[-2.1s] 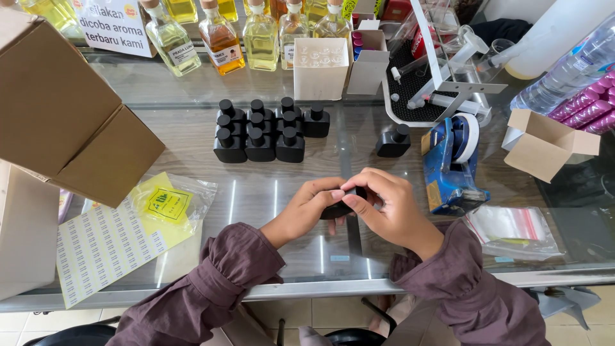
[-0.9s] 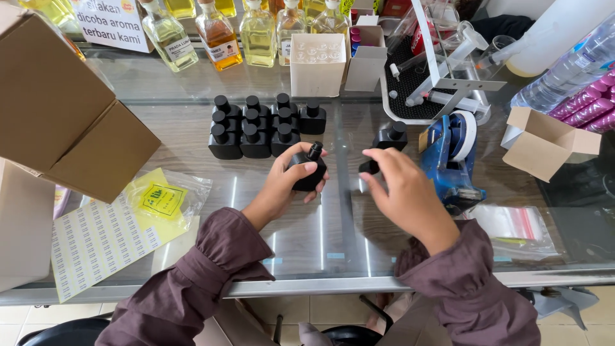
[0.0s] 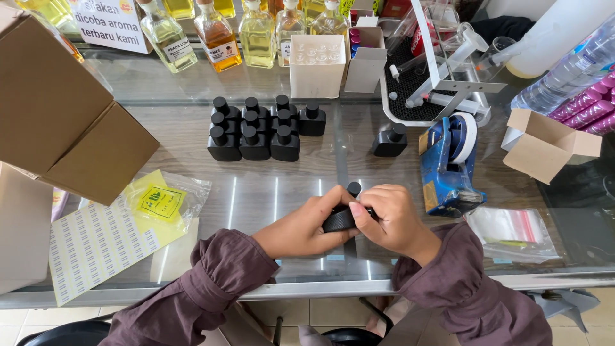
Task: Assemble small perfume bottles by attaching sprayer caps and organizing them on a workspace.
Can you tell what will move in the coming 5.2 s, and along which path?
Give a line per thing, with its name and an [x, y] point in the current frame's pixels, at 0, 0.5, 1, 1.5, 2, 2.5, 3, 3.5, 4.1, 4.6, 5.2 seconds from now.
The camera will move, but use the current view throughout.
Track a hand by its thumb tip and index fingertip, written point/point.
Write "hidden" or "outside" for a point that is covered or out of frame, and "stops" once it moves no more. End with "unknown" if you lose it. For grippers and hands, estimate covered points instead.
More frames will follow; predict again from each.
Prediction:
black square perfume bottle: [339, 219] [331, 205] [331, 184] [323, 172] [323, 173] [330, 177] [343, 195] [334, 193] [347, 219] [327, 179] [318, 174]
black bottle cap: [354, 189] [354, 189] [354, 189] [354, 189] [354, 189] [354, 189] [354, 189] [354, 189] [354, 189] [354, 189] [357, 156]
black sprayer pump with dip tube: [354, 194] [357, 197] [397, 165] [388, 170] [389, 171] [353, 179] [359, 199] [355, 196] [361, 214] [347, 176] [334, 159]
left hand: [353, 232]/[351, 212] [351, 221]/[350, 210] [343, 193]/[344, 169] [336, 166]/[337, 150] [339, 184]/[338, 157] [327, 178]/[342, 162] [341, 190]/[354, 180] [334, 188]/[349, 177] [348, 222]/[359, 206] [340, 190]/[336, 164] [330, 177]/[319, 162]
right hand: [352, 204]/[373, 221] [354, 201]/[351, 192] [400, 163]/[394, 155] [393, 149]/[385, 174] [388, 169]/[387, 160] [355, 183]/[352, 182] [363, 199]/[374, 209] [347, 200]/[352, 185] [358, 220]/[376, 223] [358, 199]/[358, 167] [353, 183]/[355, 169]

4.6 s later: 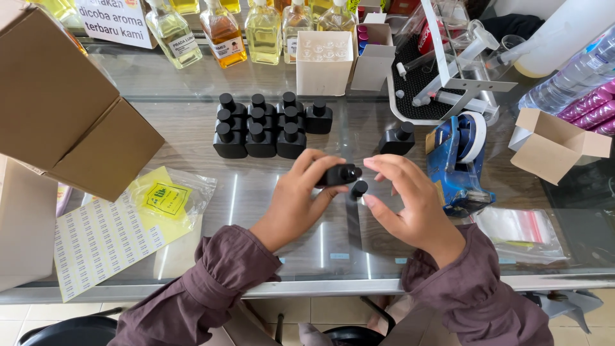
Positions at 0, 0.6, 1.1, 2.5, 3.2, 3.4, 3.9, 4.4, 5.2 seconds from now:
black square perfume bottle: [335, 176] [325, 170] [317, 166] [317, 165] [322, 160] [334, 145] [319, 137] [320, 131] [320, 131]
black bottle cap: [359, 189] [362, 155] [364, 132] [338, 147] [326, 144] [345, 128] [320, 124] [321, 116] [321, 116]
black sprayer pump with dip tube: [354, 173] [340, 156] [334, 151] hidden hidden hidden hidden hidden hidden
black square perfume bottle: [397, 141] [397, 141] [397, 141] [397, 141] [397, 141] [397, 141] [397, 141] [397, 141] [330, 204]
black bottle cap: [406, 129] [406, 129] [406, 129] [406, 129] [406, 129] [406, 129] [406, 129] [386, 147] [348, 183]
left hand: [346, 187]/[343, 161] [335, 173]/[324, 159] [331, 168]/[318, 153] [330, 168]/[321, 152] [329, 167]/[310, 144] [310, 159]/[288, 137] [276, 139]/[259, 123] [283, 144]/[274, 135] [342, 200]/[355, 194]
right hand: [365, 196]/[366, 164] [359, 180]/[362, 166] [346, 153]/[356, 119] [338, 156]/[346, 149] [334, 156]/[330, 129] [341, 150]/[352, 118] [325, 140]/[331, 122] [378, 124]/[389, 111] [340, 183]/[339, 182]

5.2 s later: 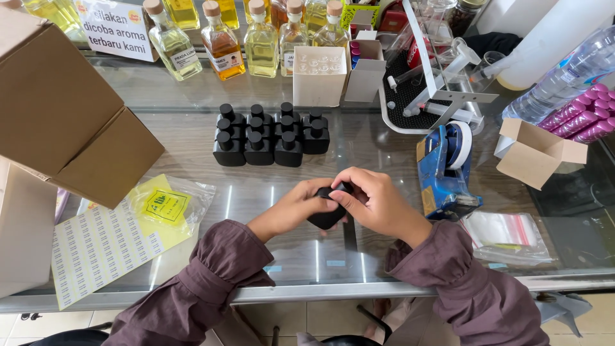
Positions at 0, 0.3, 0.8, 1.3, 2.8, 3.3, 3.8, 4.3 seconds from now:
black square perfume bottle: [327, 210] [327, 210] [306, 186] [326, 192] [317, 193] [313, 172] [319, 188] [310, 172]
black bottle cap: [343, 189] [346, 188] [350, 175] hidden [348, 179] stops
black sprayer pump with dip tube: hidden hidden [315, 170] [342, 187] [360, 170] [378, 163] [366, 180] [377, 164]
left hand: [338, 205]/[350, 200] [335, 194]/[349, 195] [320, 192]/[326, 174] [321, 199]/[328, 177] [331, 192]/[339, 182] [320, 180]/[316, 159] [322, 192]/[315, 185] [315, 177]/[310, 160]
right hand: [336, 189]/[335, 188] [336, 191]/[337, 184] [349, 185]/[349, 169] [344, 185]/[362, 197] [358, 171]/[351, 164] [385, 146]/[373, 166] [367, 159]/[359, 181] [376, 167]/[374, 154]

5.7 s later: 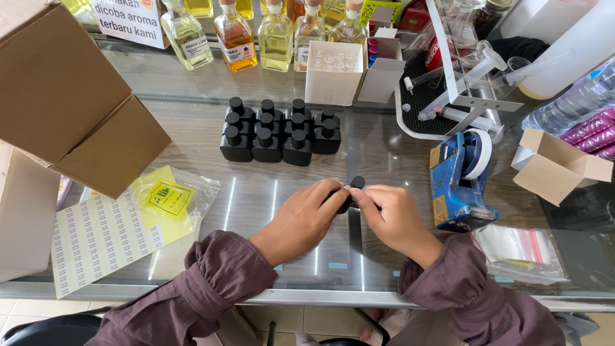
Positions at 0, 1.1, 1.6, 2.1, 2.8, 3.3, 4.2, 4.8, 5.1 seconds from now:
black square perfume bottle: [339, 200] [343, 211] [312, 172] [330, 187] [334, 199] [342, 188] [329, 153] stops
black bottle cap: [357, 183] [357, 183] [360, 185] [379, 168] [350, 188] [353, 180] [333, 140] stops
black sprayer pump with dip tube: [353, 200] [365, 199] [324, 158] [346, 172] hidden hidden hidden hidden hidden
left hand: [337, 204]/[346, 194] [359, 226]/[359, 203] [322, 175]/[313, 153] [341, 190]/[338, 170] [344, 202]/[344, 183] [340, 190]/[338, 170] [258, 176]/[188, 99] [252, 175]/[195, 104] [249, 165]/[223, 111]
right hand: [355, 188]/[375, 217] [360, 198]/[373, 214] [351, 195]/[356, 171] [376, 173]/[378, 152] [350, 191]/[347, 172] [349, 200]/[353, 159] [335, 161]/[343, 141] [326, 173]/[350, 105] [332, 167]/[339, 112]

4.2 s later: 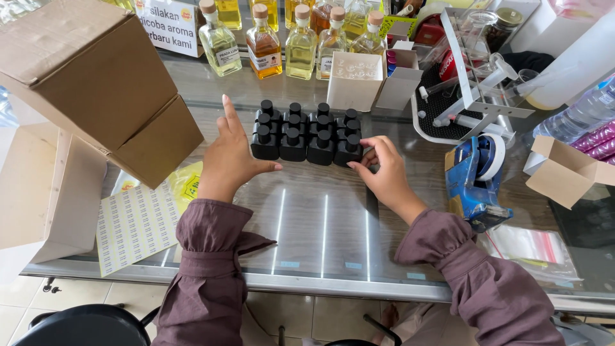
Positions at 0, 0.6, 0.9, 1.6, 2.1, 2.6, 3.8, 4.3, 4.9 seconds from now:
black square perfume bottle: [350, 135] [350, 135] [348, 135] [342, 132] [327, 128] [312, 122] [316, 127] stops
black bottle cap: [353, 126] [353, 126] [351, 126] [346, 123] [331, 118] [316, 112] stops
black square perfume bottle: [348, 154] [347, 154] [347, 152] [339, 148] [325, 143] [310, 138] stops
black bottle cap: [353, 141] [352, 141] [351, 139] [342, 137] [328, 130] [313, 124] stops
bunch of black perfume bottles: [301, 134] [301, 134] [300, 134] [294, 131] [281, 128] [267, 123] stops
small open cardboard box: [569, 173] [569, 173] [569, 173] [569, 173] [569, 173] [569, 173] [569, 173] [569, 173] outside
left hand: [283, 172]/[223, 100] [277, 171]/[228, 104] [274, 163]/[252, 112] [277, 159]/[244, 109] [267, 157]/[231, 106] [255, 149]/[219, 100] [225, 109]/[190, 77] [345, 187]/[339, 147] [338, 165]/[324, 174]
right hand: [353, 162]/[362, 142] [345, 172]/[369, 110] [349, 168]/[357, 117] [336, 164]/[341, 111] [320, 159]/[331, 103] [305, 152]/[321, 98] [355, 204]/[364, 162] [605, 219]/outside outside

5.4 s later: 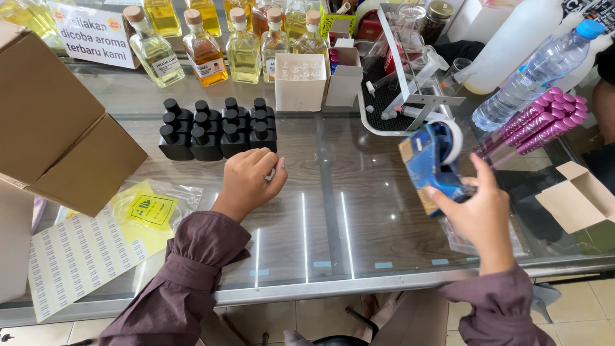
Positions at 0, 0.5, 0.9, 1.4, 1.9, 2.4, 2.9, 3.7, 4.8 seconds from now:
blue tape dispenser: [434, 167] [548, 188] [541, 193] stops
bunch of three pink-capped vials: hidden hidden hidden hidden hidden hidden [561, 125] [332, 213] [296, 165]
left hand: [279, 158]/[266, 176] [272, 154]/[260, 172] [270, 153]/[259, 172] [272, 152]/[261, 172] [271, 153]/[259, 172] [272, 154]/[260, 172] [276, 155]/[264, 173] [351, 233]/[355, 189] [311, 181]/[313, 165]
right hand: [432, 193]/[474, 154] [540, 212]/[596, 191] [553, 199]/[614, 186] [528, 133]/[546, 100] [524, 126]/[547, 105] [521, 127]/[546, 109] [519, 127]/[539, 119] [334, 220]/[335, 202] [541, 132]/[560, 105]

